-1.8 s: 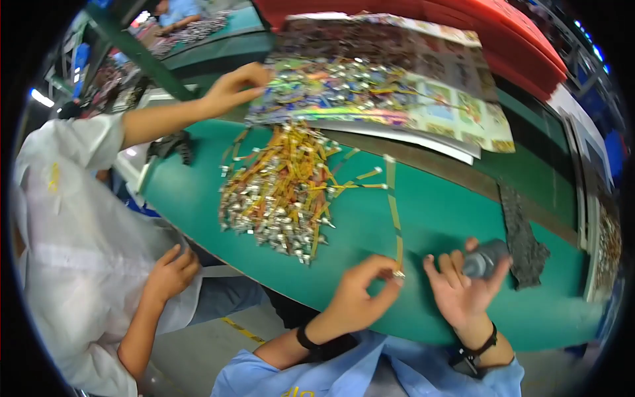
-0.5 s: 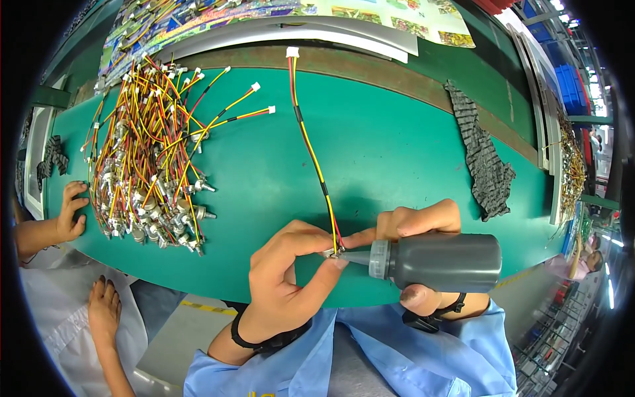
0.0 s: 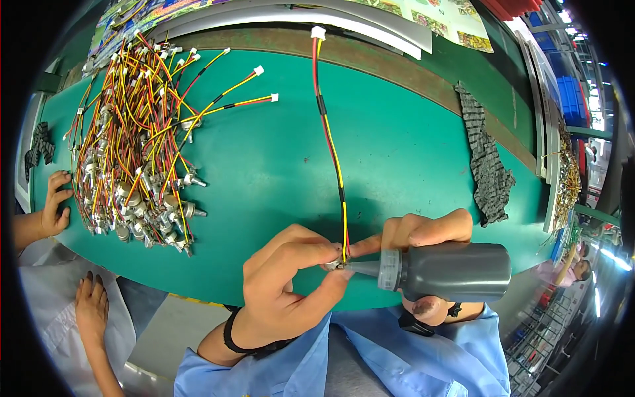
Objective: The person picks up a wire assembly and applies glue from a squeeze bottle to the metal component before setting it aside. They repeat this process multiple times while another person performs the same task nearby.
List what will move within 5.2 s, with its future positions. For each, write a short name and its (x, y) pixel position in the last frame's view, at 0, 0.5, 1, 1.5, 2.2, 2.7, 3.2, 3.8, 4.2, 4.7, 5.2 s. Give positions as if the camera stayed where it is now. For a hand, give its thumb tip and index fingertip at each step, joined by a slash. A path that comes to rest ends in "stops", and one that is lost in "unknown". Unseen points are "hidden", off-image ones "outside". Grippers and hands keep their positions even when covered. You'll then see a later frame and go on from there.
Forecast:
dark grey glue squeeze bottle: (449, 272) (451, 270) (453, 270) (456, 269) (459, 268) (459, 265) (464, 248) (468, 260) (471, 235) (480, 236) (473, 225)
wire assembly with metal potentiometer: (333, 154) (334, 154) (334, 153) (328, 156) (317, 160) (310, 158) (309, 155) (314, 155) (295, 151) hidden hidden
left hand: (343, 267)/(337, 251) (346, 269)/(336, 253) (347, 272)/(337, 254) (347, 276)/(341, 256) (343, 279)/(336, 259) (341, 280)/(332, 258) (336, 282)/(332, 259) (332, 278)/(329, 257) (320, 279)/(320, 253) (285, 282)/(271, 253) (199, 237)/(186, 236)
right hand: (415, 323)/(422, 231) (418, 323)/(423, 232) (418, 324)/(422, 234) (423, 323)/(428, 233) (426, 316)/(429, 229) (421, 312)/(429, 234) (480, 296)/(433, 216) (487, 311)/(443, 215) (506, 279)/(449, 197) (513, 263)/(459, 195) (505, 241)/(450, 191)

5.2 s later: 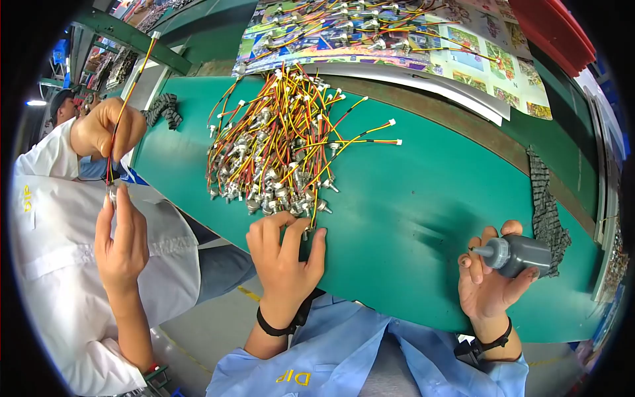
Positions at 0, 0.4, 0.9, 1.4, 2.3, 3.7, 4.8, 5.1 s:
dark grey glue squeeze bottle: (518, 256) (521, 257) (521, 251) (522, 260) (523, 257) (504, 286) (564, 241) (563, 227)
wire assembly with metal potentiometer: (317, 184) (346, 196) (422, 217) (475, 209) (458, 212) (423, 208) (432, 215) (442, 219)
left hand: (315, 230)/(308, 225) (352, 253)/(345, 246) (403, 273)/(402, 265) (437, 278)/(441, 265) (431, 282)/(437, 269) (410, 278)/(413, 259) (409, 279)/(420, 266) (418, 279)/(427, 266)
right hand: (539, 270)/(506, 230) (538, 269)/(511, 226) (537, 259)/(509, 222) (536, 274)/(513, 228) (542, 266)/(509, 232) (492, 316)/(484, 256) (549, 226)/(558, 222) (548, 219)/(552, 219)

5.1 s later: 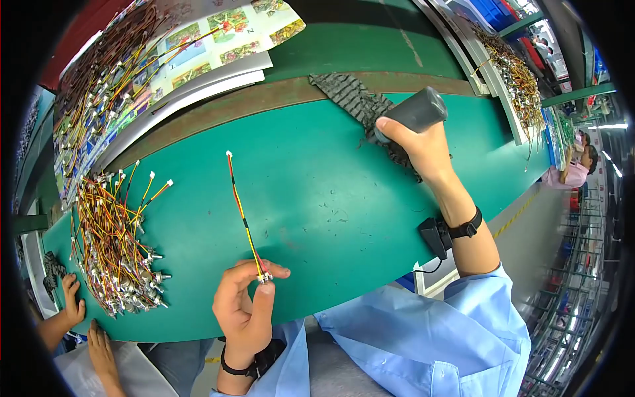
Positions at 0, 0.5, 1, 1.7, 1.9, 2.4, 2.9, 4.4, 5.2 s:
dark grey glue squeeze bottle: (414, 113) (371, 168) (314, 261) (309, 258) (308, 258) (311, 255) (314, 254) (336, 198) (334, 187)
wire assembly with metal potentiometer: (243, 216) (233, 210) (238, 213) (241, 216) (242, 216) (243, 220) (240, 221) (239, 223) (221, 213)
left hand: (265, 282)/(264, 266) (258, 279)/(251, 261) (265, 285)/(252, 269) (268, 287)/(250, 273) (268, 287)/(250, 273) (270, 290)/(252, 275) (269, 291)/(252, 276) (254, 291)/(242, 272) (201, 312)/(208, 278)
right hand: (385, 119)/(396, 115) (404, 133)/(344, 167) (322, 313)/(276, 237) (318, 321)/(270, 243) (319, 322)/(269, 244) (322, 319)/(269, 243) (318, 314)/(277, 237) (383, 184)/(307, 196) (370, 155)/(296, 181)

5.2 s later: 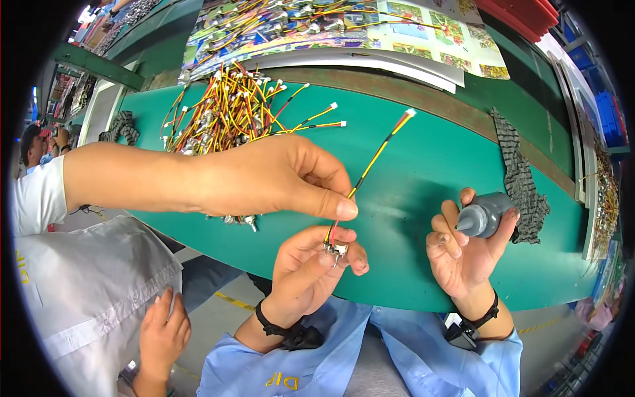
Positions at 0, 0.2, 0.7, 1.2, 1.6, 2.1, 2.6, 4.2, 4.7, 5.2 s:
dark grey glue squeeze bottle: (486, 214) (485, 214) (475, 209) (477, 211) (474, 207) (473, 208) (475, 208) (484, 221) (498, 281) (487, 264)
wire assembly with metal potentiometer: (363, 179) (97, 85) stops
wire assembly with metal potentiometer: hidden hidden (273, 154) (273, 154) (273, 154) (267, 160) (271, 166) (393, 188) (433, 172) (409, 192)
left hand: (323, 257)/(350, 230) (296, 240)/(329, 215) (268, 224)/(259, 215) (282, 217)/(279, 205) (293, 227)/(288, 216) (282, 230)/(281, 218) (283, 254)/(284, 248) (388, 247)/(405, 229) (400, 257)/(412, 239) (400, 263)/(414, 247)
right hand: (517, 206)/(466, 194) (515, 204)/(466, 195) (505, 196)/(457, 196) (507, 195)/(460, 210) (501, 191)/(457, 202) (499, 189)/(453, 201) (500, 191)/(456, 203) (518, 216)/(457, 210) (471, 342)/(473, 249) (459, 322)/(448, 234)

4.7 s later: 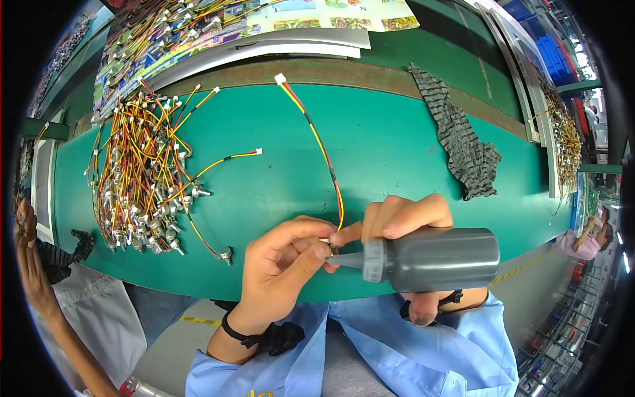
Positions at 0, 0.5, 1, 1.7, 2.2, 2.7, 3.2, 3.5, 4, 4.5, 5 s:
dark grey glue squeeze bottle: (435, 260) (416, 241) (424, 247) (415, 244) (414, 241) (419, 243) (420, 244) (420, 252) (419, 254) (420, 250) (420, 245)
wire assembly with metal potentiometer: (323, 151) (299, 181) (242, 215) (221, 208) (230, 201) (243, 194) (253, 195) (254, 194) (252, 197) (255, 198) (260, 199)
left hand: (319, 250)/(329, 228) (322, 256)/(333, 236) (310, 264)/(309, 239) (319, 280)/(313, 246) (318, 279)/(313, 247) (311, 275)/(315, 247) (304, 272)/(311, 245) (303, 273)/(309, 244) (304, 277)/(309, 244) (303, 271)/(313, 242) (298, 270)/(314, 245)
right hand: (417, 334)/(392, 228) (394, 316)/(362, 216) (405, 309)/(387, 219) (402, 304)/(383, 226) (396, 300)/(381, 213) (394, 301)/(381, 224) (381, 301)/(378, 224) (373, 312)/(373, 229) (371, 318)/(371, 233) (368, 306)/(372, 226) (383, 299)/(373, 218)

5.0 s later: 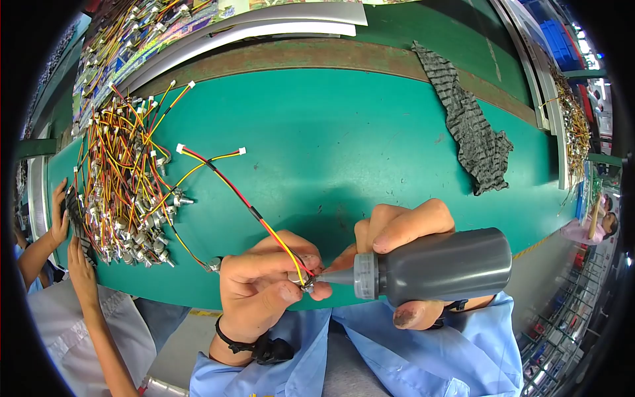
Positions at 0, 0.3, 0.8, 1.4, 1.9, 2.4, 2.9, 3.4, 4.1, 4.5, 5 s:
dark grey glue squeeze bottle: (437, 268) (437, 268) (439, 264) (440, 252) (451, 226) (447, 207) (428, 201) (433, 192) (432, 183) (428, 179) (428, 178)
wire assembly with metal potentiometer: (169, 220) (169, 220) (169, 220) (169, 220) (169, 220) (169, 220) (169, 220) (184, 232) (260, 219) (262, 218) (261, 212)
left hand: (292, 294)/(311, 262) (291, 294)/(313, 260) (289, 292)/(311, 258) (289, 294)/(311, 261) (284, 292)/(306, 258) (172, 287)/(183, 249) (218, 274)/(200, 266) (246, 296)/(241, 286) (291, 292)/(295, 288) (293, 291)/(294, 286) (298, 287)/(298, 280)
right hand: (391, 330)/(380, 234) (392, 329)/(380, 231) (402, 336)/(381, 237) (470, 317)/(390, 224) (521, 248)/(421, 207) (511, 206)/(416, 189) (484, 191)/(397, 183) (463, 174)/(402, 169) (455, 160)/(396, 160) (453, 156)/(395, 159) (458, 152)/(398, 171)

